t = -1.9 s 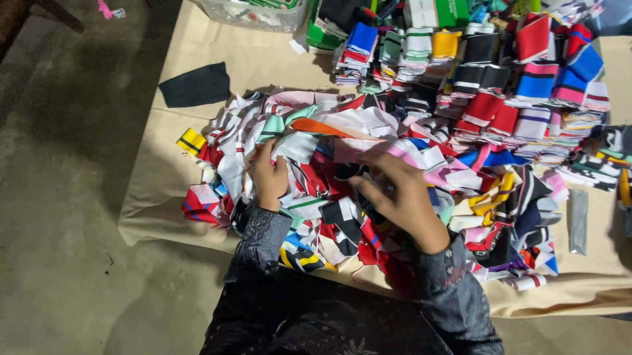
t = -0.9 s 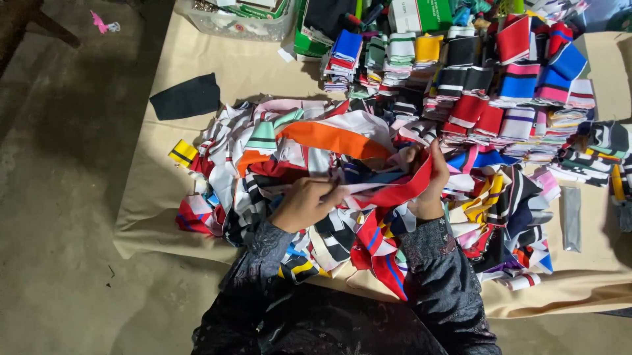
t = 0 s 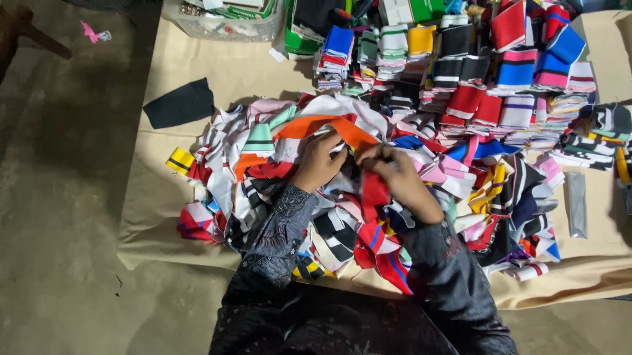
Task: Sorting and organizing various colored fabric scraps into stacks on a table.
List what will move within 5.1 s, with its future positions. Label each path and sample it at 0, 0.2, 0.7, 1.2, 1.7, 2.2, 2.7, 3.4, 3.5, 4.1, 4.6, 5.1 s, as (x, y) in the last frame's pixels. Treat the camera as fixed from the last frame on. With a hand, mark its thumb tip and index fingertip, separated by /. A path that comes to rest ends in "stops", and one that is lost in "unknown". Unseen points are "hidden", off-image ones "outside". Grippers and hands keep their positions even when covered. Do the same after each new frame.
red fabric strip with white edge: (373, 192) (373, 206) (337, 218) stops
grey strip with black and white stripes: hidden hidden (347, 162) (348, 136) (347, 124) (345, 135) (348, 134) (353, 158) (344, 157) (379, 157) (412, 159) (412, 159)
grey strip with black and white stripes: hidden hidden hidden hidden hidden hidden hidden hidden hidden hidden (332, 146) (352, 161)
orange fabric strip: (324, 123) (324, 123) (324, 123) (324, 123) (324, 123) (324, 123) (324, 123) (324, 123) (324, 123) (324, 123) (324, 123) (300, 91)
small black thread snips: hidden hidden hidden (389, 126) (417, 121) (417, 125) (438, 122) hidden hidden hidden hidden hidden
left hand: (346, 149)/(351, 142) (335, 139)/(341, 130) (326, 136)/(327, 153) (333, 132)/(317, 127) (306, 123)/(312, 120) (283, 115)/(293, 109) (274, 114)/(289, 113) (317, 126)/(333, 139) (297, 122)/(326, 140) (325, 142)/(328, 127) (308, 119)/(307, 121) (323, 140)/(309, 105)
right hand: (362, 162)/(357, 157) (376, 179)/(378, 172) (354, 150)/(357, 137) (365, 120)/(365, 131) (386, 126)/(393, 122) (403, 140)/(397, 143) (415, 131)/(417, 133) (379, 164)/(389, 143) (348, 162)/(358, 133) (455, 160)/(462, 151) (333, 146)/(331, 133) (353, 157)/(345, 150)

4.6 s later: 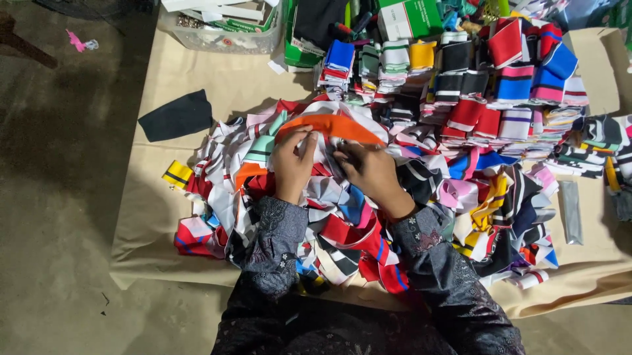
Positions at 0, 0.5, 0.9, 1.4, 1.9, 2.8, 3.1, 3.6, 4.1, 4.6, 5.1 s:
grey strip with black and white stripes: (341, 161) (365, 176) (373, 192) stops
black strip with white stripes and grey edge: hidden hidden hidden (340, 123) (337, 130) (339, 138) (338, 134) (336, 133) (358, 125) (342, 137) (353, 132)
orange fabric strip: (328, 124) (312, 107) (325, 113) stops
white and red fabric scrap: hidden hidden (332, 142) (330, 166) (331, 177) (340, 179) (342, 176) (335, 179) (342, 177) stops
left hand: (317, 135)/(316, 136) (330, 155)/(316, 120) (329, 154)/(334, 137) (329, 156)/(321, 167) (339, 157)/(321, 183) (344, 159)/(330, 168) (342, 158)/(331, 166) (338, 155)/(328, 164) (347, 137)/(335, 119) (331, 132)/(329, 129) (333, 140)/(336, 126)
right hand: (341, 161)/(339, 148) (365, 173)/(356, 165) (361, 136)/(355, 113) (354, 149)/(343, 141) (347, 146)/(347, 141) (340, 143)/(343, 138) (341, 145)/(338, 126) (337, 131)/(340, 124) (362, 134)/(365, 131) (352, 137)/(359, 132) (371, 126)/(371, 126)

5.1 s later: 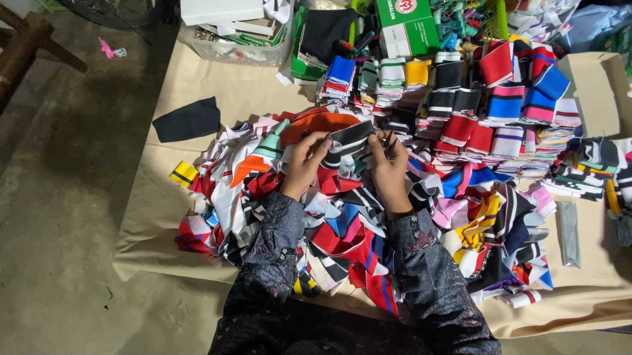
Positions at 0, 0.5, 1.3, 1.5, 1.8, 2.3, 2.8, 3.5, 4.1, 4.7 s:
small black thread snips: (388, 145) (397, 141) (368, 153) (368, 155) (363, 160) (379, 150) (368, 154) (362, 154) stops
left hand: (330, 147)/(334, 135) (323, 141)/(324, 131) (338, 148)/(333, 157) (330, 143)/(328, 156) (332, 140)/(328, 156) (331, 142)/(327, 159) (337, 148)/(334, 154) stops
right hand: (367, 136)/(367, 136) (374, 132)/(374, 130) (349, 153)/(352, 145) (348, 153)/(350, 146) (343, 160)/(343, 153) (355, 147)/(369, 115) (345, 150)/(346, 138) (342, 152)/(345, 139) (342, 154)/(343, 143) (343, 155)/(344, 144)

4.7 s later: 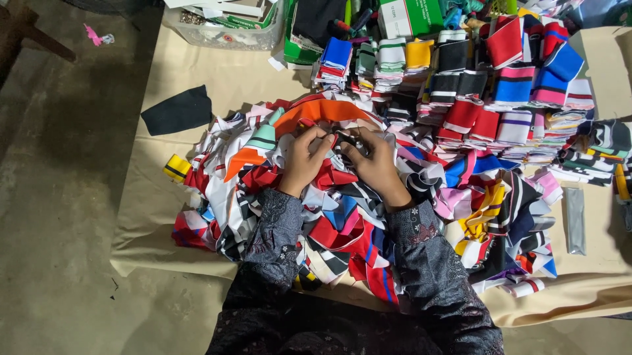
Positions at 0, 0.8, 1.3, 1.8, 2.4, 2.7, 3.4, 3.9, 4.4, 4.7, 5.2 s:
small black thread snips: (361, 145) (361, 145) (359, 146) (361, 144) (361, 145) (378, 139) (366, 143) (365, 142) (363, 144) stops
right hand: (342, 144)/(343, 133) (339, 146)/(343, 137) (337, 147)/(340, 138) (342, 145)/(343, 140) (340, 145)/(343, 140) (357, 133)/(358, 128) (342, 142)/(347, 136) (342, 142)/(350, 140) (341, 145)/(347, 138) stops

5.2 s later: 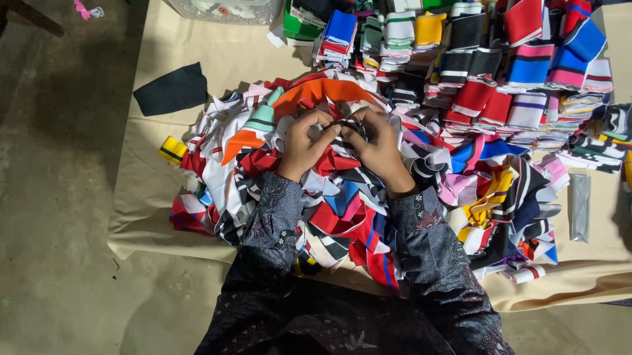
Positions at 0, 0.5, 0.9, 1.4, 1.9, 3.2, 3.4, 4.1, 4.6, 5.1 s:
black strip with white stripes and grey edge: (346, 128) (345, 128) (346, 129) (345, 128) (348, 128) (337, 134) (338, 129) (347, 124) (352, 116) (312, 113)
small black thread snips: (362, 128) (360, 127) (360, 127) (360, 126) (362, 125) (369, 135) (374, 133) (369, 138) (397, 127) (423, 117)
left hand: (340, 127)/(330, 132) (341, 128)/(331, 131) (341, 128)/(332, 132) (341, 129)/(332, 131) (342, 130)/(333, 133) (303, 105)/(309, 101) (294, 108)/(303, 98) (316, 118)/(338, 90) (293, 107)/(294, 86) (231, 141)/(239, 136)
right hand: (342, 128)/(347, 125) (342, 129)/(347, 125) (342, 129)/(348, 126) (343, 129)/(348, 126) (343, 129)/(348, 125) (336, 143)/(355, 158) (340, 139)/(354, 145) (329, 143)/(334, 129) (371, 131)/(369, 127) (400, 109)/(398, 116)

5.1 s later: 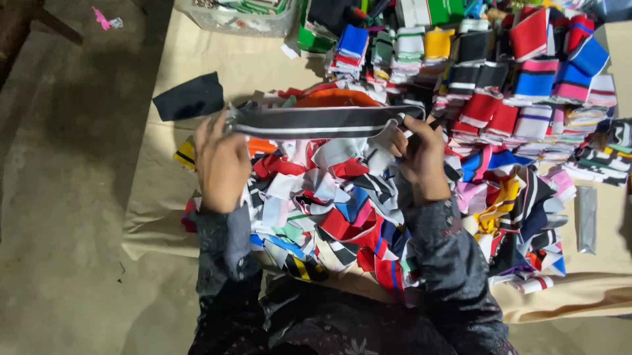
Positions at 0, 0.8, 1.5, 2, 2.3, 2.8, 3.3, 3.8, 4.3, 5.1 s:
black strip with white stripes and grey edge: (321, 121) (347, 182) (378, 206) (423, 236) (408, 200) (375, 202) (372, 190) (395, 192) (416, 205) (380, 205)
small black thread snips: (427, 126) (427, 171) (427, 223) (474, 233) (431, 223) (423, 232) hidden hidden hidden (433, 206)
left hand: (242, 146)/(250, 142) (340, 163)/(337, 172) (350, 197)/(336, 199) (395, 233)/(399, 235) (412, 226)/(411, 216) (377, 187)/(378, 159) (332, 195)/(332, 190) (400, 203)/(409, 194) (417, 200)/(426, 203) (387, 196)/(389, 193)
right hand: (405, 118)/(403, 126) (420, 212)/(415, 203) (381, 223)/(401, 235) (432, 242)/(427, 221) (405, 228)/(411, 210) (388, 244)/(397, 242) (430, 208)/(422, 191) (513, 234)/(527, 212) (416, 212)/(411, 192) (402, 207)/(414, 214)

